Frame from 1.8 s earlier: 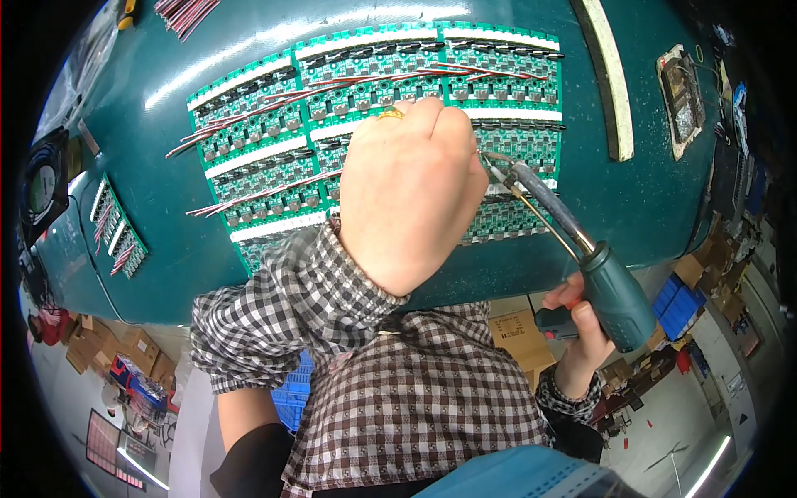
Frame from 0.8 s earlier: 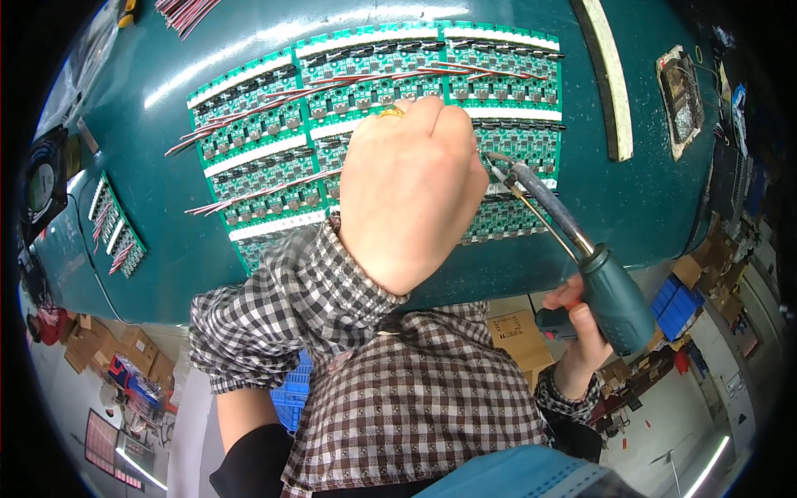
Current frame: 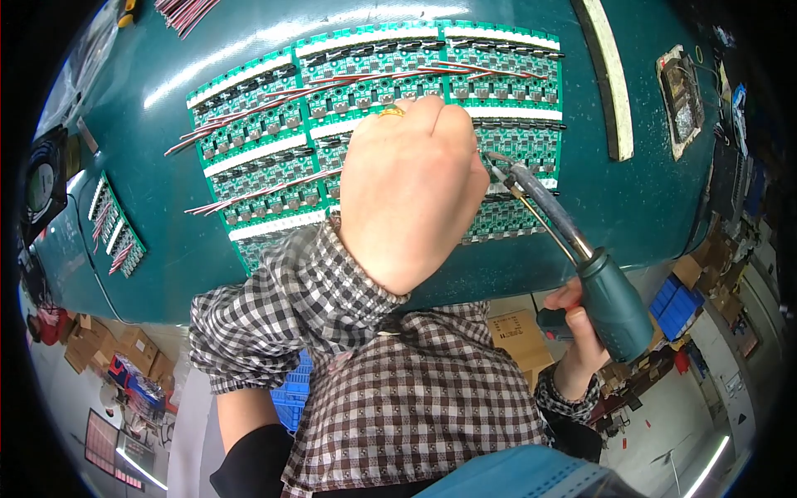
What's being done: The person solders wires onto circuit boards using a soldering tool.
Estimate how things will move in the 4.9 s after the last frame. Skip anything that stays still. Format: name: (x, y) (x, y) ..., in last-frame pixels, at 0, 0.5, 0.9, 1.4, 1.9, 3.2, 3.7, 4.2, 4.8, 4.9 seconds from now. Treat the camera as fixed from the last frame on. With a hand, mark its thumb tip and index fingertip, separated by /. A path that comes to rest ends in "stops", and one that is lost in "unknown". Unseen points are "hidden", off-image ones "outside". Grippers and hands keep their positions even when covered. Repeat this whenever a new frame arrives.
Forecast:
green soldering gun: (600, 274) (598, 274) (601, 277) (637, 255) (649, 238) (649, 237) (650, 237) (654, 242) (645, 248) (636, 250)
short red, white and black wire: hidden hidden hidden hidden (454, 158) (456, 156) (460, 156) (462, 157) (479, 155) hidden
left hand: (459, 157)/(460, 147) (459, 157)/(460, 147) (460, 157)/(460, 149) (461, 156)/(461, 149) (429, 206)/(473, 165) (424, 210)/(479, 170) (427, 206)/(479, 165) (430, 204)/(476, 170) (438, 206)/(462, 160) (497, 218)/(509, 172)
right hand: (567, 312)/(579, 269) (564, 312)/(575, 269) (569, 316)/(575, 279) (631, 286)/(605, 258) (649, 261)/(620, 237) (648, 263)/(620, 236) (649, 262)/(620, 236) (655, 265)/(625, 239) (649, 273)/(618, 250) (641, 280)/(605, 261)

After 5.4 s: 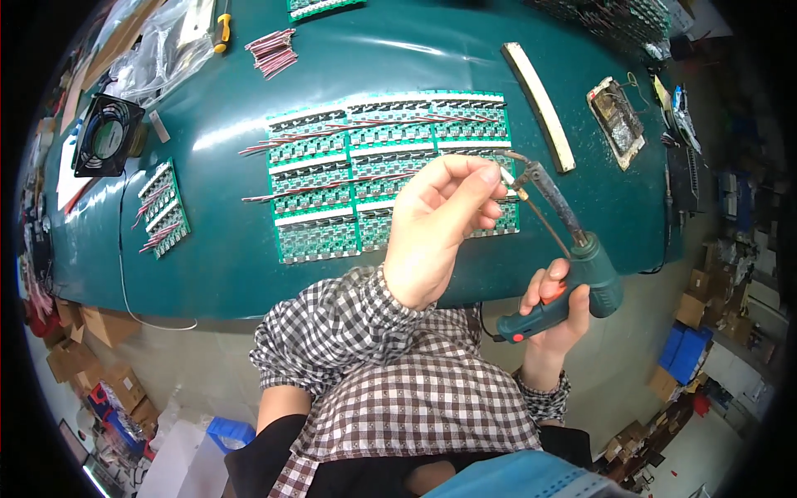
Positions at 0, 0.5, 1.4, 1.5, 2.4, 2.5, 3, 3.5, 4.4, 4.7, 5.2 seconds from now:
green soldering gun: (589, 258) (604, 241) (611, 240) (611, 240) (615, 249) (624, 248) (618, 194) (577, 208) (595, 241) (602, 242) (602, 251)
short red, white and black wire: hidden hidden hidden hidden hidden (347, 107) (527, 191) (503, 245) (436, 175) (448, 182) (448, 176)
left hand: (489, 174)/(495, 171) (395, 143)/(398, 128) (287, 69)/(284, 66) (286, 68)/(288, 66) (307, 88)/(305, 79) (365, 111)/(366, 101) (528, 199)/(529, 197) (497, 257)/(494, 245) (442, 176)/(438, 168) (451, 179)/(451, 173) (448, 174)/(446, 170)
right hand: (591, 291)/(553, 271) (606, 267)/(574, 251) (615, 248)/(590, 244) (613, 247)/(588, 243) (618, 262)/(595, 255) (624, 259)/(600, 247) (606, 224)/(585, 189) (526, 249)/(547, 208) (605, 257)/(572, 253) (611, 261)/(577, 251) (601, 275)/(577, 257)

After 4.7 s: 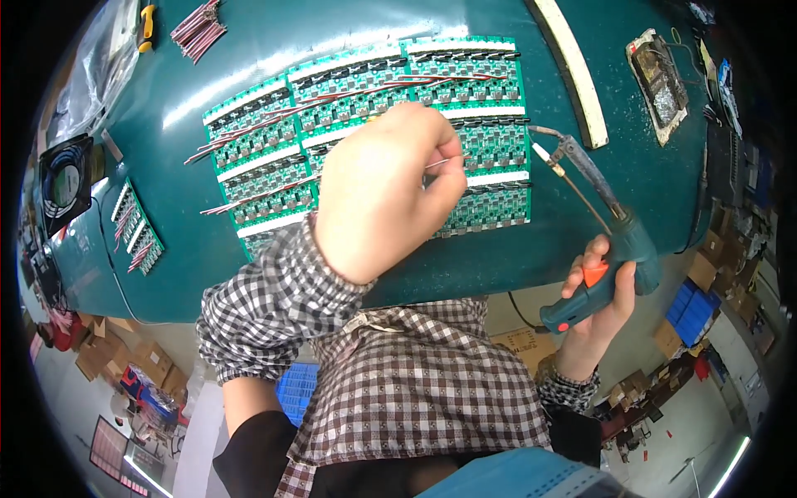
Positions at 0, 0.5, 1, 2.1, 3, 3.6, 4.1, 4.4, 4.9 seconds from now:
green soldering gun: (629, 238) (628, 252) (611, 251) (598, 248) (598, 249) (602, 253) (599, 254) stops
right hand: (636, 262)/(598, 242) (621, 285)/(598, 250) (594, 290)/(585, 250) (574, 290)/(573, 248) (566, 292)/(573, 252) (573, 296)/(577, 254) (567, 300)/(572, 253) (563, 297)/(570, 251) (561, 297)/(569, 253)

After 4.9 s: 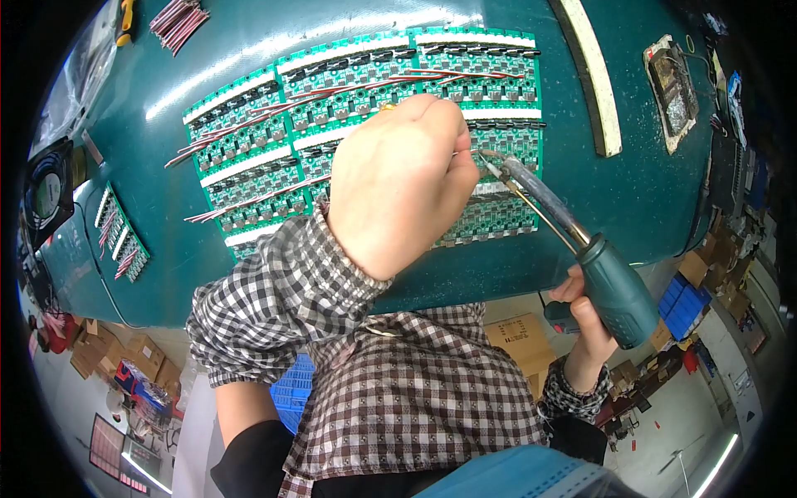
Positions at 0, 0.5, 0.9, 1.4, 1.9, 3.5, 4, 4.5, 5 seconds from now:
green soldering gun: (601, 261) (604, 263) (608, 265) (604, 269) (618, 263) (598, 269) stops
right hand: (567, 307)/(576, 262) (570, 306)/(578, 263) (578, 306)/(582, 262) (573, 310)/(578, 263) (591, 306)/(590, 261) (552, 311)/(581, 265) (553, 310)/(579, 267) (557, 310)/(582, 267) (552, 314)/(579, 272)

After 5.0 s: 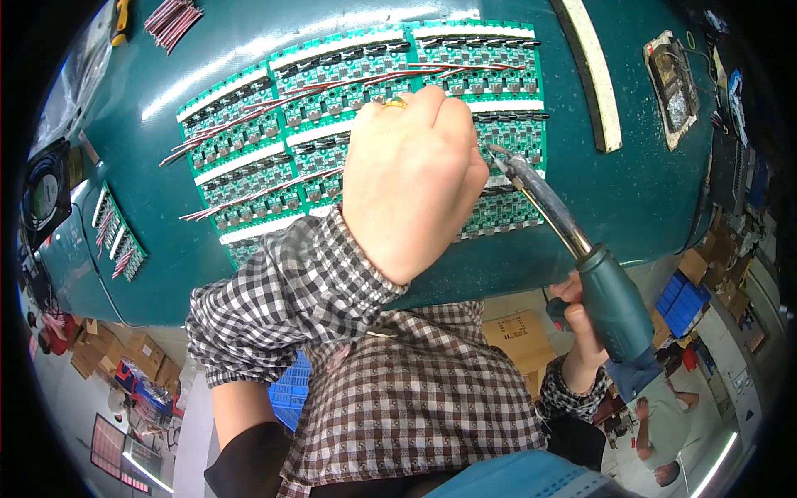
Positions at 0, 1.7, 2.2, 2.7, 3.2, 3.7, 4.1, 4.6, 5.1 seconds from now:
green soldering gun: (601, 271) (603, 272) (640, 255) (644, 201) (608, 174) (621, 246) (595, 259) (651, 221) (646, 216)
large green circuit board panel: (354, 132) (354, 132) (354, 132) (354, 132) (357, 142) (335, 163) stops
right hand: (552, 314)/(579, 270) (550, 311)/(581, 268) (622, 290)/(604, 250) (656, 224)/(611, 195) (614, 207)/(571, 179) (622, 287)/(572, 239) (582, 314)/(539, 250) (649, 248)/(614, 213) (649, 231)/(622, 209)

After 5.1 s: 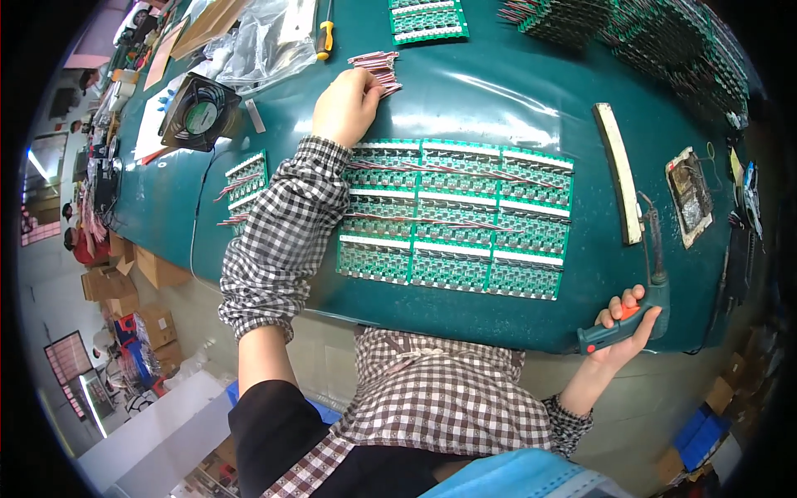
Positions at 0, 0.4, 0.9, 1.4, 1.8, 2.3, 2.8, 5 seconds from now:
green soldering gun: (656, 296) (654, 302) (651, 302) (650, 321) (635, 338) (636, 335) (615, 331) (610, 326)
short red, white and black wire: hidden (384, 87) (379, 87) (492, 224) (507, 228) (523, 232) (524, 231) hidden
left hand: (381, 90)/(372, 86) (384, 92)/(377, 87) (388, 86)/(383, 84) (489, 226)/(488, 221) (515, 227)/(510, 221) (520, 229)/(518, 226) (520, 229)/(521, 226) unknown
right hand: (658, 309)/(638, 292) (655, 315)/(634, 298) (654, 317)/(632, 301) (649, 342)/(627, 320) (624, 364)/(616, 324) (620, 361)/(616, 332) (593, 358)/(595, 334) (582, 350)/(588, 328)

